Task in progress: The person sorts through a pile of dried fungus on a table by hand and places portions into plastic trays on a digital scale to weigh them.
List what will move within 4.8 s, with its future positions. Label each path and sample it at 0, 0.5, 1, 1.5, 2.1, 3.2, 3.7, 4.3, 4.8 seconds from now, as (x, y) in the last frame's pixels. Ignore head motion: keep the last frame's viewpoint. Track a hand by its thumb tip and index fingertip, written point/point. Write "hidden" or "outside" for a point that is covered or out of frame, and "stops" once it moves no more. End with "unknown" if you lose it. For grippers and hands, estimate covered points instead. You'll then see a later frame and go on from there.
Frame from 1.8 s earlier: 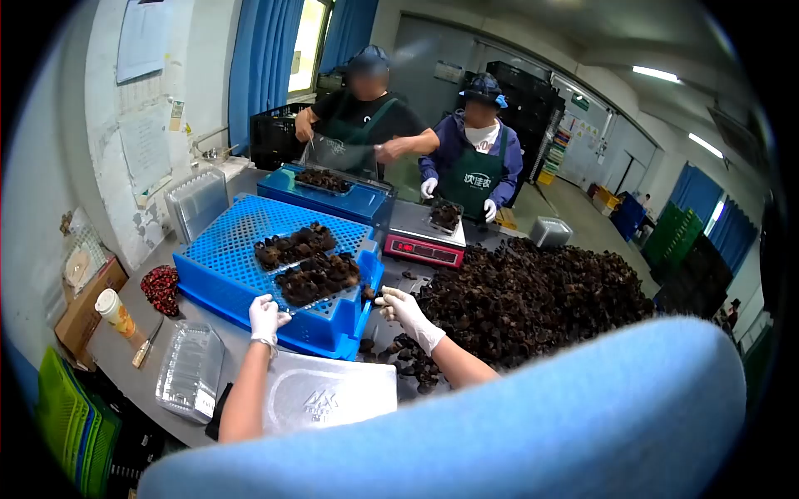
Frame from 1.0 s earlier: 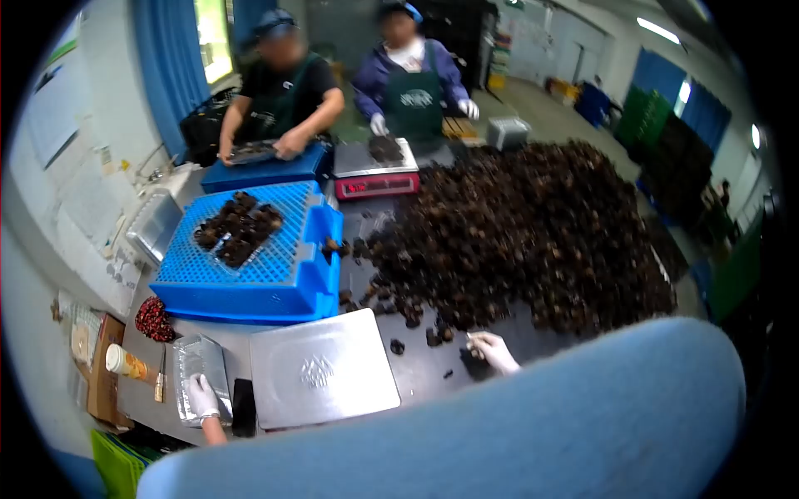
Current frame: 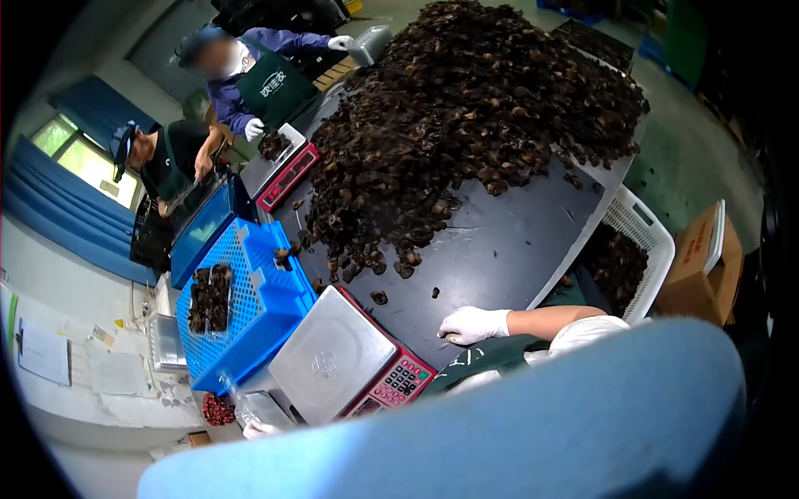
clear plastic tray: (253, 407) (323, 367) (321, 359) stops
handful of dried black fungus: hidden hidden hidden hidden (425, 272) (445, 276) (444, 288) stops
left hand: (262, 420)/(260, 419) (343, 395)/(328, 386) (343, 384)/(325, 374) (344, 376)/(327, 363) (417, 319)/(401, 296) (460, 327)/(451, 316) (460, 338)/(439, 319) (391, 345)/(380, 331) (357, 368)/(346, 357)
right hand: (450, 339)/(443, 336) (337, 266)/(334, 265) (334, 283)/(330, 275) (414, 268)/(411, 255) (410, 253)/(405, 233) (464, 315)/(454, 295) (456, 260)/(453, 248) (533, 213)/(525, 212) (461, 270)/(458, 262)

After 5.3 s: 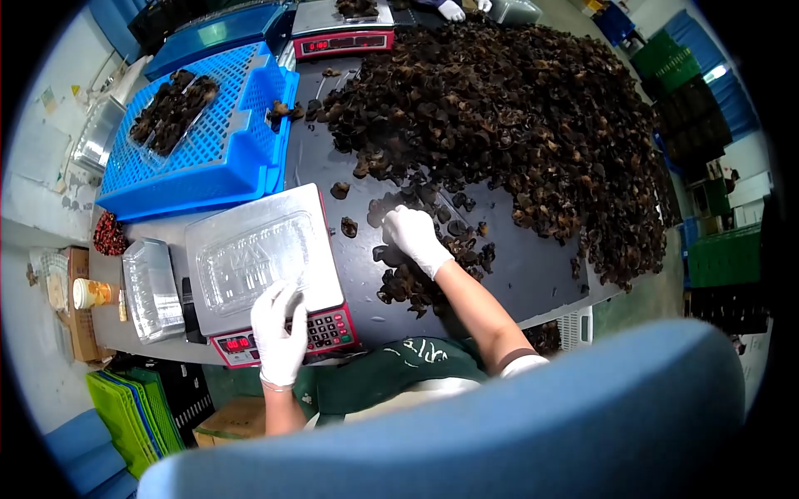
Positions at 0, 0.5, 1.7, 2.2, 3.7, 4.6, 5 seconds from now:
handful of dried black fungus: (424, 272) (424, 272) (424, 272) (424, 272) (424, 272) (414, 303) (423, 302)
left hand: (299, 309)/(292, 288) (406, 295)/(409, 276) (400, 331)/(384, 293) (397, 334)/(383, 299) (394, 300)/(379, 267) (399, 342)/(391, 299) (398, 345)/(395, 301)
right hand: (388, 225)/(390, 221) (542, 292)/(541, 293) (450, 272)/(447, 266) (430, 268)/(435, 250) (467, 264)/(468, 249) (422, 294)/(419, 280) (525, 303)/(505, 302)

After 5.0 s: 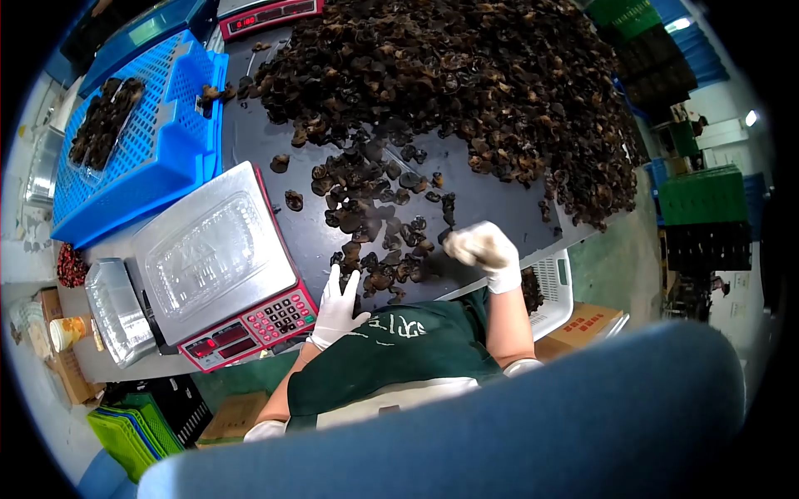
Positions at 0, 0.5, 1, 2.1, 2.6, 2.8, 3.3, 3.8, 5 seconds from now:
handful of dried black fungus: (385, 267) (385, 267) (388, 265) (380, 263) (376, 263) (363, 257) (341, 242) (196, 259) (207, 249)
left hand: (366, 317)/(354, 271) (361, 317)/(356, 269) (360, 317)/(356, 268) (364, 303)/(364, 271) (352, 310)/(349, 248) (358, 290)/(344, 230) (343, 266)/(330, 220) (191, 286)/(180, 249) (231, 286)/(198, 257)
right hand: (494, 253)/(470, 255) (421, 272)/(426, 251) (420, 280)/(427, 269) (416, 278)/(415, 250) (394, 301)/(404, 242) (372, 280)/(372, 228) (345, 257)/(329, 222) (213, 274)/(183, 248) (411, 258)/(414, 235)

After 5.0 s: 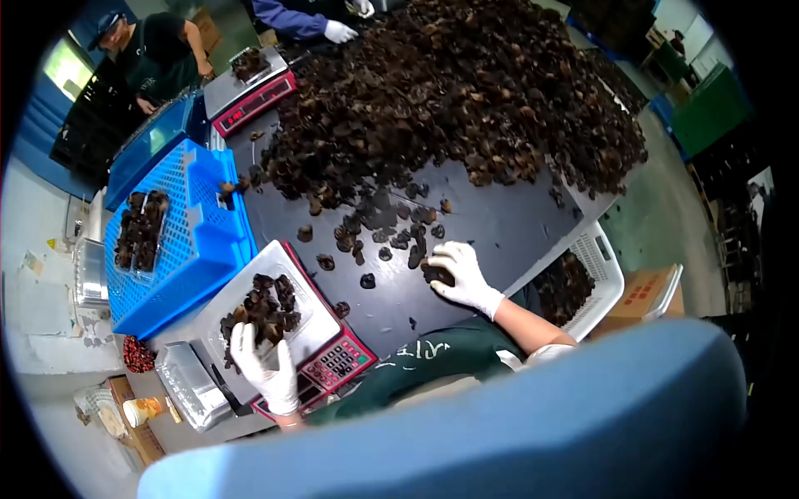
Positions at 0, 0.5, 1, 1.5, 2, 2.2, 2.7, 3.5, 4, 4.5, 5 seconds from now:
clear plastic tray: (258, 321) (258, 321) (258, 321) (261, 318) (298, 295) (299, 297) (291, 306) (274, 317) (291, 308) stops
handful of dried black fungus: (437, 272) (429, 258) (436, 246) (359, 247) (267, 322) (262, 325) hidden hidden hidden hidden hidden
left hand: (283, 342)/(250, 324) (384, 293)/(383, 278) (416, 331)/(419, 323) (222, 347)/(220, 343) (252, 326)/(252, 318) (250, 329)/(249, 323) (244, 334)/(237, 321) (240, 330)/(192, 308) (305, 328)/(274, 292) (302, 341)/(253, 303) (214, 382)/(197, 371)
right hand: (436, 284)/(432, 263) (417, 265)/(416, 257) (439, 224)/(427, 226) (357, 220)/(348, 228) (276, 336)/(249, 319) (278, 339)/(246, 313) (340, 293)/(333, 286) (346, 315)/(323, 260) (299, 292)/(283, 269) (350, 224)/(339, 209) (352, 270)/(342, 259)

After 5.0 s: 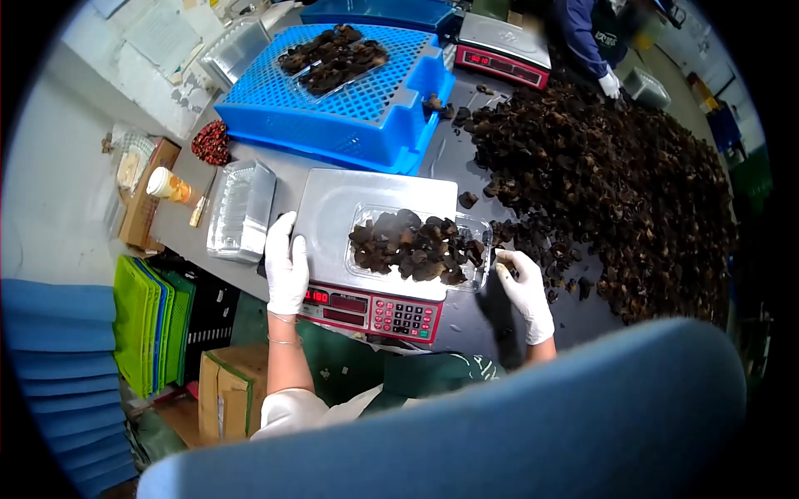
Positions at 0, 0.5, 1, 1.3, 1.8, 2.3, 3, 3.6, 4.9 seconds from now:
clear plastic tray: (416, 247) (421, 247) (420, 247) (414, 246) (415, 247) (396, 141) (357, 81) stops
clear plastic tray: hidden hidden hidden hidden hidden hidden hidden (243, 205) (388, 239)
left hand: (298, 239)/(293, 215) (358, 249)/(360, 232) (426, 262)/(427, 245) (486, 294)/(499, 259) (346, 252)/(344, 238) (330, 163)/(330, 153) (319, 110)/(314, 106) (250, 203)/(248, 208) (465, 303)/(477, 285)
right hand: (498, 268)/(498, 254) (488, 280)/(488, 269) (485, 291)/(486, 282) (489, 298)/(487, 285) (480, 281)/(478, 259) (466, 145)/(462, 128) (461, 158)/(451, 155) (575, 269)/(569, 264) (530, 273)/(534, 264)

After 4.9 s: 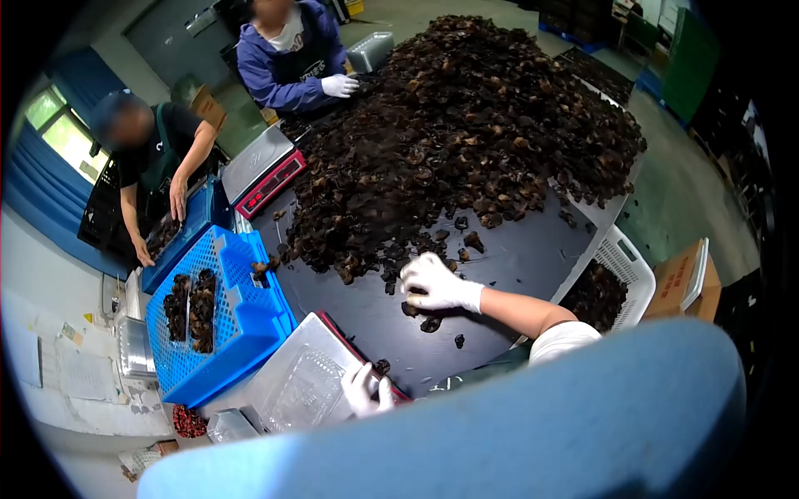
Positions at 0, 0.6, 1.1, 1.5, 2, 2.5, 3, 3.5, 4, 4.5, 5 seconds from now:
clear plastic tray: (307, 392) (306, 387) (306, 387) (306, 387) (306, 387) (302, 394) (328, 380) (322, 383) stops
handful of dried black fungus: (422, 309) (430, 317) (444, 327) (446, 332) (435, 324) (439, 297) (313, 362) (314, 382) (319, 379) (333, 373) (314, 387)
left hand: (381, 379)/(368, 367) (390, 265)/(374, 254) (449, 355)/(447, 339) (446, 361)/(411, 336) (442, 351)/(424, 327) (324, 405)/(306, 394) (361, 391)/(358, 384) (354, 398)/(350, 390) (314, 395)/(301, 388) (306, 375)/(296, 366) (290, 403)/(279, 398)
right hand: (411, 301)/(408, 292) (440, 342)/(428, 329) (462, 347)/(448, 327) (472, 351)/(461, 302) (445, 344)/(423, 327) (434, 274)/(422, 277) (319, 371)/(307, 369) (328, 353)/(316, 348) (421, 300)/(414, 295) (425, 315)/(414, 297) (422, 312)/(413, 297)

